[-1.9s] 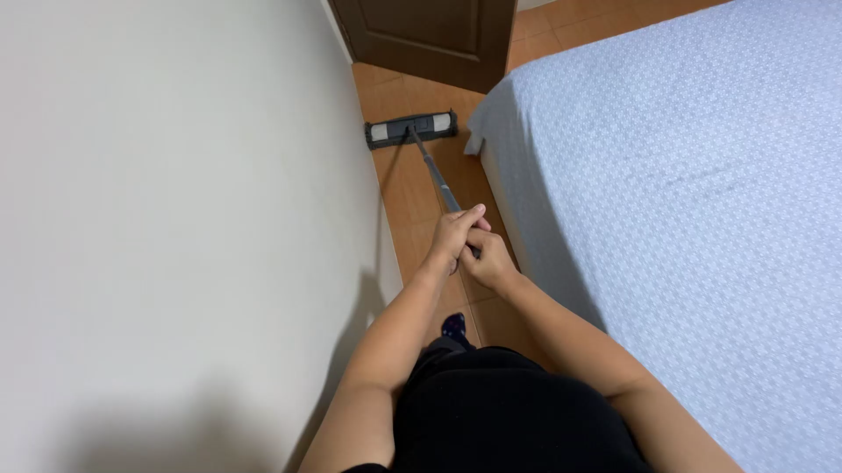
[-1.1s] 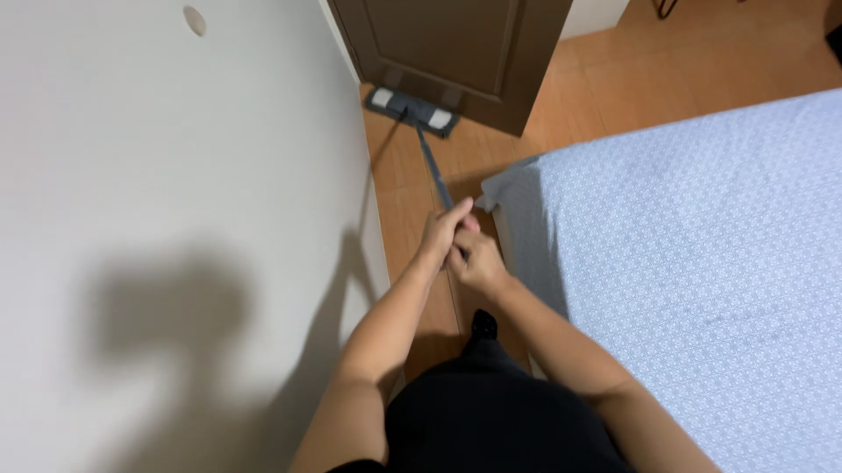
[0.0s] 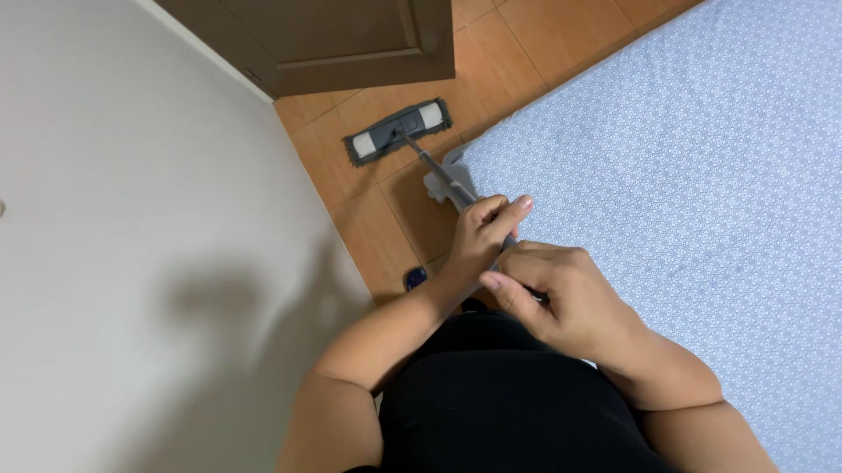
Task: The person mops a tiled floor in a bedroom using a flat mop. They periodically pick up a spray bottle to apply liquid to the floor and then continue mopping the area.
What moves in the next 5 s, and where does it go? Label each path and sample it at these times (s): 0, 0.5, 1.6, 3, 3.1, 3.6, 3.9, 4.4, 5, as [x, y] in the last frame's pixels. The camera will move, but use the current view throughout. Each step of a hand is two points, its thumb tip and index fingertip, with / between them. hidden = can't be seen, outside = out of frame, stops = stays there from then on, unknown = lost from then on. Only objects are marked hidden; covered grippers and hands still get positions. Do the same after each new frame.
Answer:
grey flat mop: [445, 177] [395, 108] [410, 107] outside outside outside outside outside outside
left hand: [526, 201]/[505, 235] [465, 136]/[453, 169] [471, 185]/[443, 201] outside outside outside outside outside outside
right hand: [487, 281]/[507, 295] [421, 176]/[424, 190] [388, 209]/[395, 221] outside outside outside outside outside outside

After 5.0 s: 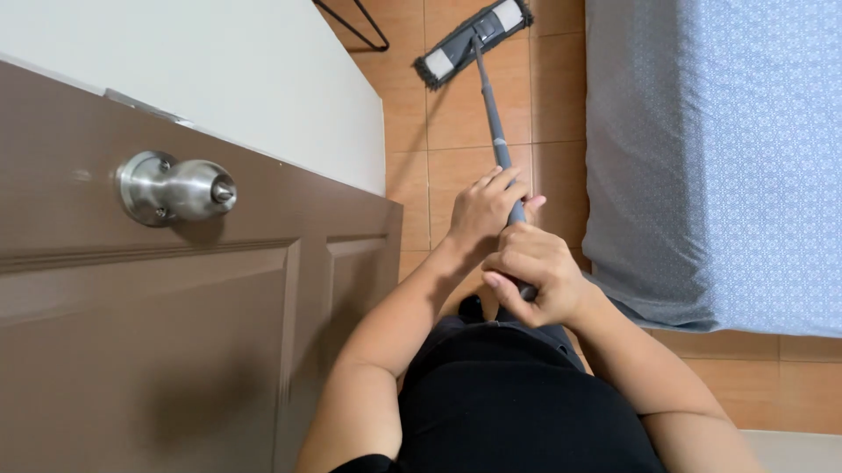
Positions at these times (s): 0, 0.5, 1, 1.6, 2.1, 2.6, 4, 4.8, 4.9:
grey flat mop: [499, 139] outside outside outside outside outside outside outside outside
light blue spray bottle: hidden hidden hidden outside outside outside [553, 13] [543, 34] [544, 28]
left hand: [540, 203]/[522, 198] [557, 26]/[544, 35] outside outside outside outside outside outside outside
right hand: [490, 273]/[489, 271] [538, 37]/[541, 43] outside outside outside outside outside outside outside

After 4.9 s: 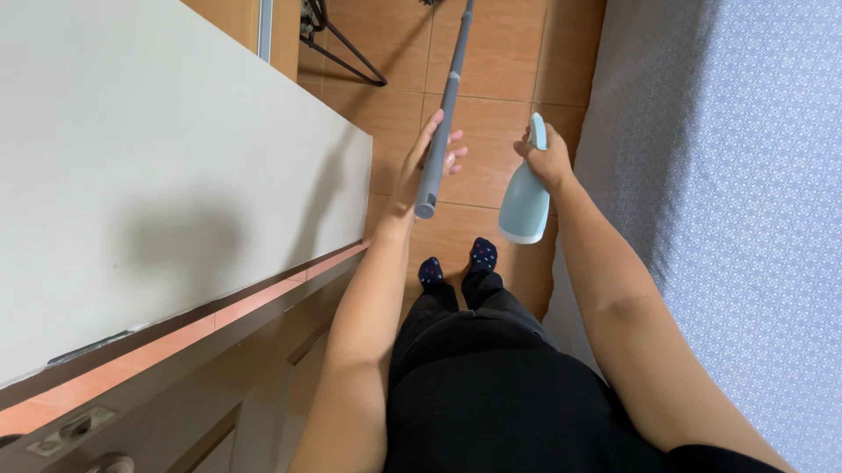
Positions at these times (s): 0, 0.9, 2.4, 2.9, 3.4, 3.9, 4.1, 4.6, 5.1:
grey flat mop: [454, 78] [440, 85] outside outside outside [328, 37] [323, 60] outside [443, 32]
light blue spray bottle: [528, 193] [522, 195] [492, 131] [464, 101] outside outside outside outside outside
left hand: [452, 154]/[436, 111] [428, 160]/[419, 127] [349, 37]/[347, 35] [324, 18]/[317, 20] [331, 20]/[322, 18] [330, 50]/[320, 48] [332, 58]/[326, 56] [358, 54]/[349, 53] [471, 83]/[461, 68]
right hand: [514, 144]/[524, 138] [509, 139]/[517, 137] [486, 82]/[494, 82] [454, 55]/[466, 53] outside outside outside outside [385, 146]/[407, 146]

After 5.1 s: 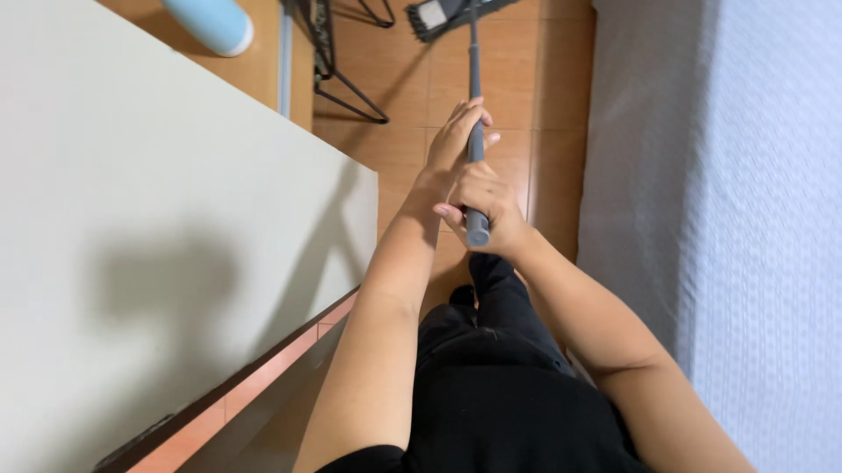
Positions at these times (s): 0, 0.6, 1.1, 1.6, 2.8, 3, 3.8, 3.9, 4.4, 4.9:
grey flat mop: [475, 95] [577, 324] [600, 381] [556, 212] [555, 371] [543, 336] [548, 339] [556, 394] [525, 361] [526, 348]
left hand: [496, 134]/[486, 121] [584, 332]/[574, 327] [596, 364]/[587, 361] [567, 233]/[559, 208] [549, 347]/[549, 343] [543, 326]/[540, 308] [564, 335]/[553, 318] [575, 383]/[561, 364] [539, 342]/[531, 328] [546, 336]/[537, 313]
right hand: [432, 208]/[454, 207] outside outside [596, 345]/[599, 361] outside outside outside outside outside outside

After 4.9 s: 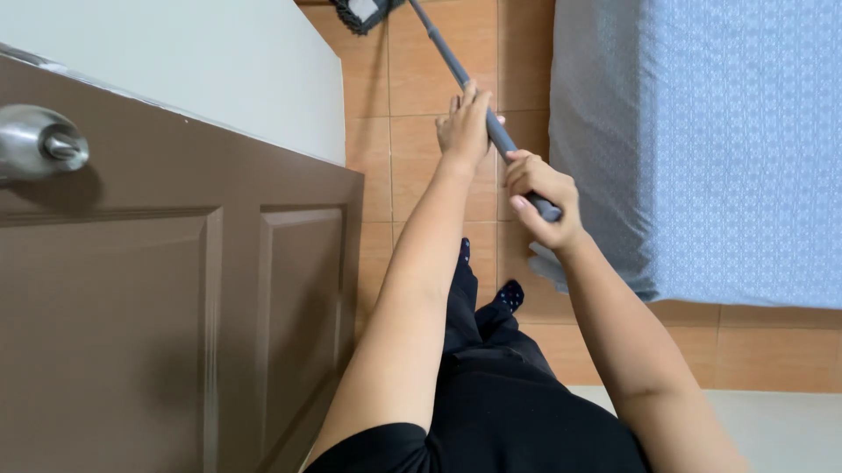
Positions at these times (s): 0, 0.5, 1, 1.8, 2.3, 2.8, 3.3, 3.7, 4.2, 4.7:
grey flat mop: [463, 79] [547, 177] [509, 131] [575, 62] outside [540, 8] [522, 27] [505, 192] [532, 245] [543, 187]
left hand: [499, 120]/[488, 97] [570, 221]/[590, 190] [525, 161]/[516, 141] [592, 121]/[578, 113] [529, 49]/[525, 37] [564, 103]/[541, 97] [530, 95]/[524, 84] [497, 223]/[499, 222] [555, 286]/[555, 270] [573, 242]/[553, 208]
right hand: [515, 203]/[519, 204] [676, 414]/[705, 408] [552, 270]/[562, 274] [657, 196]/[639, 207] [537, 78]/[533, 88] [544, 151]/[553, 163] [525, 151]/[521, 167] [438, 403]/[481, 393] [535, 413]/[541, 410] [566, 321]/[560, 331]

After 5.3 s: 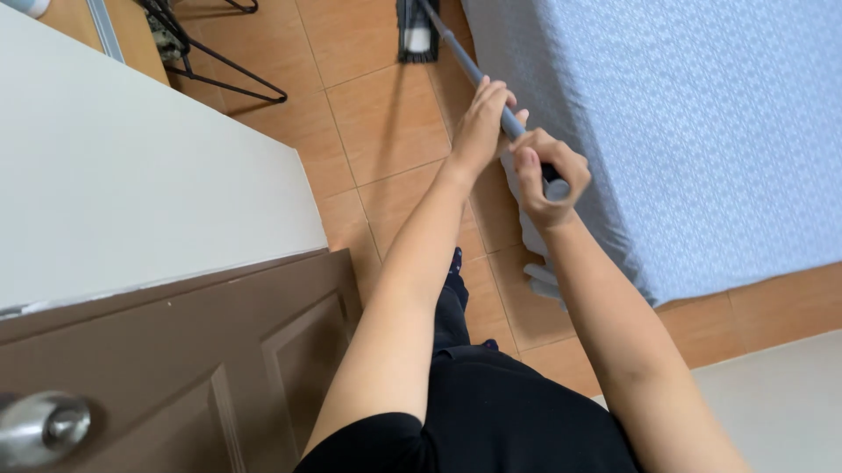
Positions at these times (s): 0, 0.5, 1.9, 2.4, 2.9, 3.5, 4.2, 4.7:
grey flat mop: [478, 78] [508, 123] [514, 11] outside outside outside [589, 21] outside
left hand: [523, 112]/[507, 105] [592, 175]/[562, 175] [533, 62]/[532, 52] outside outside outside [617, 79]/[587, 84] [533, 38]/[525, 23]
right hand: [530, 150]/[528, 164] [634, 252]/[633, 266] [541, 106]/[543, 95] outside outside outside [667, 153]/[683, 132] [574, 60]/[572, 68]

